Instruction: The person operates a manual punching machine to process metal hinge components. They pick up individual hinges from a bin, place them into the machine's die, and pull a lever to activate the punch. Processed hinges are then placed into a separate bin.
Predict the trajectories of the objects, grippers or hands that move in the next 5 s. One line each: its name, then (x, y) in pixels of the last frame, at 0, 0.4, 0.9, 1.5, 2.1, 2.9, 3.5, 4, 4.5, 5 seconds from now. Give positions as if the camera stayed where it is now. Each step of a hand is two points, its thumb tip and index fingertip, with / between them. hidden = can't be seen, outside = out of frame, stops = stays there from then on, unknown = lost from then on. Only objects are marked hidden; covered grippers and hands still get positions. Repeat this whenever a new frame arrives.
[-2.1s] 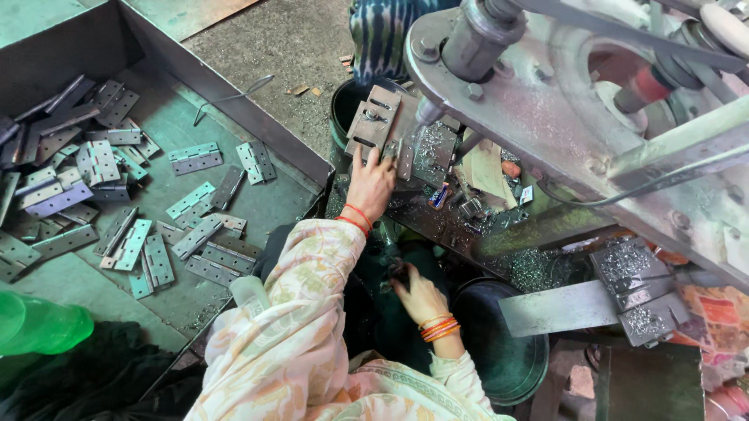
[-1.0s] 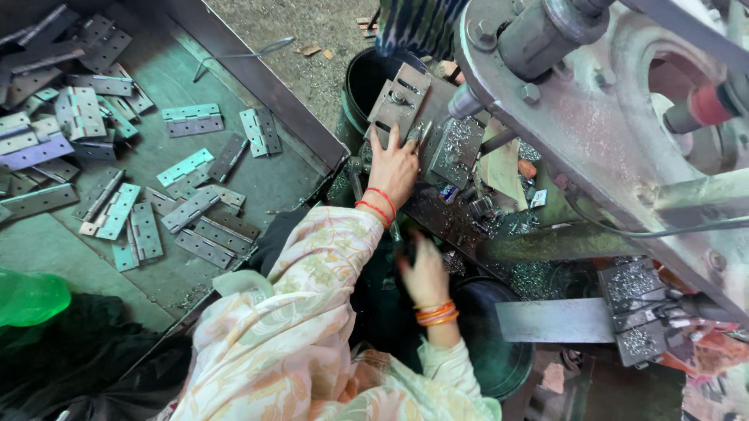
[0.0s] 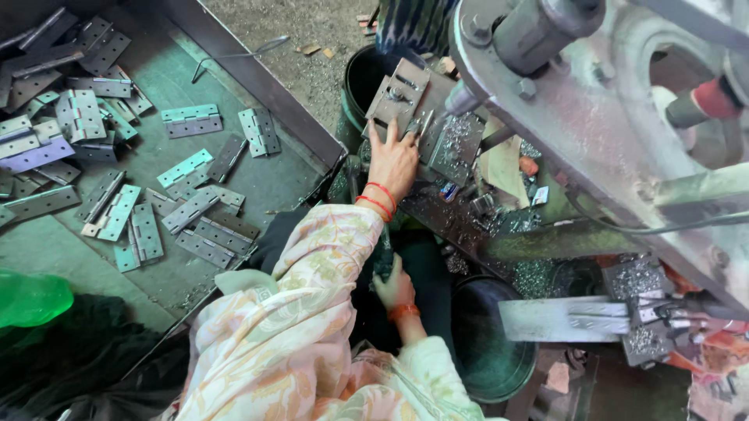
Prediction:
steel butt hinge: (421, 131) (426, 120) (427, 113) (426, 110) (432, 103) hidden hidden hidden hidden hidden
dark steel butt hinge: (224, 237) (224, 237) (224, 237) (224, 237) (224, 237) (224, 237) (242, 231) (253, 216) (388, 129) (418, 114)
machine lever with black grip: (383, 263) (380, 262) (389, 260) (391, 256) (394, 252) (394, 267) (406, 278) (403, 282) (389, 276) (392, 268)
left hand: (414, 153)/(417, 138) (414, 141)/(419, 126) (418, 134)/(419, 122) (414, 141)/(412, 128) (419, 137)/(417, 123) (388, 160)/(389, 142) (236, 241)/(241, 221) (242, 224)/(262, 209) (386, 132)/(389, 107) (406, 169)/(403, 158)
right hand: (376, 272)/(396, 250) (372, 272)/(394, 249) (381, 275)/(399, 251) (382, 270)/(401, 247) (383, 268)/(400, 244) (397, 278)/(399, 258) (411, 269)/(400, 258) (408, 274)/(396, 261) (394, 282)/(388, 267) (387, 277)/(399, 257)

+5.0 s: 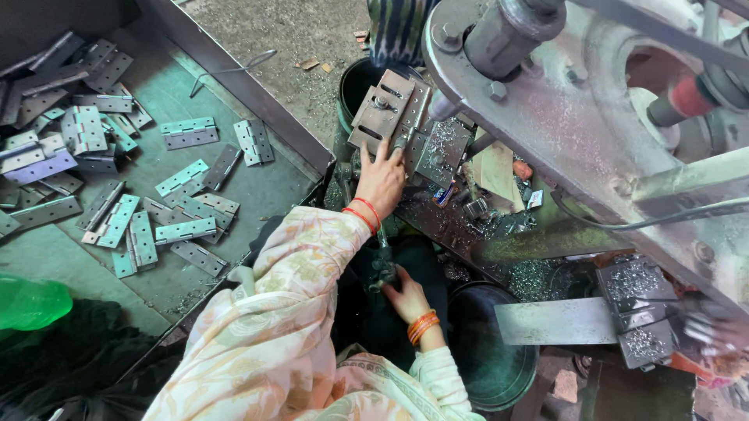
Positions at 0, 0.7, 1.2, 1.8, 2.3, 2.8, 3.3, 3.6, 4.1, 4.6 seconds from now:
dark steel butt hinge: (410, 120) (416, 106) (423, 99) (418, 106) (420, 104) (419, 115) (423, 111) (424, 114) (404, 157) (401, 150)
machine lever with black grip: (387, 275) (373, 267) (376, 260) (370, 268) (381, 259) (371, 266) (370, 268) (372, 269) (383, 259) (387, 260)
left hand: (399, 175)/(397, 164) (401, 159)/(403, 142) (406, 142)/(408, 129) (401, 151)/(403, 138) (404, 142)/(406, 130) (407, 148)/(408, 132) (412, 144)/(408, 139) (414, 142)/(409, 135) (393, 192)/(381, 187) (399, 175)/(398, 163)
right hand: (383, 284)/(395, 264) (366, 279)/(384, 261) (368, 275)/(387, 256) (364, 275)/(383, 257) (374, 276)/(394, 255) (365, 278)/(383, 258) (365, 280)/(384, 258) (365, 282)/(384, 260) (372, 272)/(387, 258) (384, 260)/(397, 246)

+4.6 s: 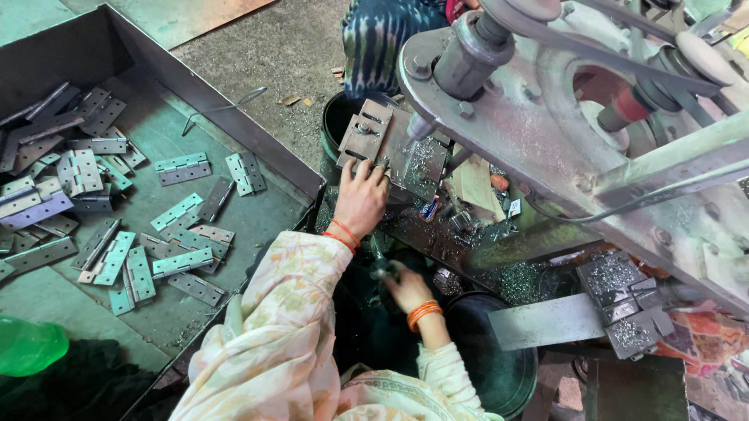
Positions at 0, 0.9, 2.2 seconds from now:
dark steel butt hinge: (385, 167) (390, 166) (395, 151)
machine lever with black grip: (383, 270) (394, 282) (375, 297)
left hand: (385, 190)/(383, 180) (386, 193)/(381, 178) (389, 173)/(388, 160)
right hand: (380, 272)/(391, 258) (396, 214)/(398, 199) (373, 318)/(392, 294)

